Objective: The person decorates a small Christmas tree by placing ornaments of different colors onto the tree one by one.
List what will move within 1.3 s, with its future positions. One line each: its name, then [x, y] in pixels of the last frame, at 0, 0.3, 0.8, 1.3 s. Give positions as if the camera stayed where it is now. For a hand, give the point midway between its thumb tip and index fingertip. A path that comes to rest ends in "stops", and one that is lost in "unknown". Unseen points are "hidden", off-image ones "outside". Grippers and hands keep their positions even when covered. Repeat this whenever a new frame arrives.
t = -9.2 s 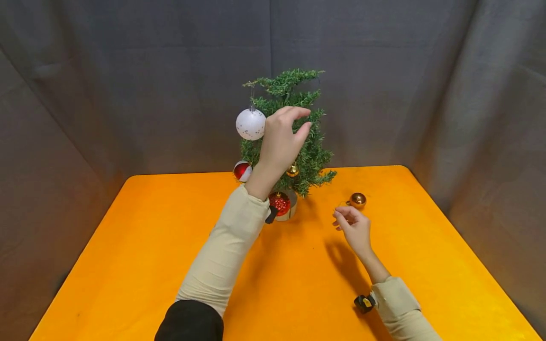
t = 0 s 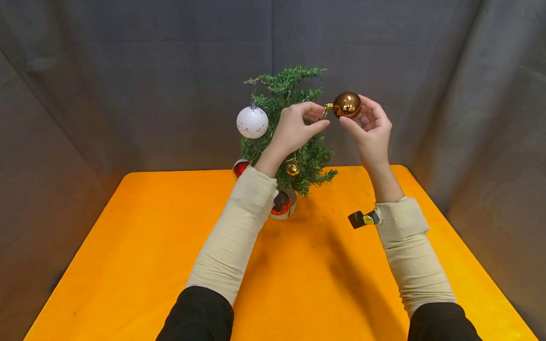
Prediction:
shiny bronze ball ornament: hidden [348, 105] [351, 109] [345, 123]

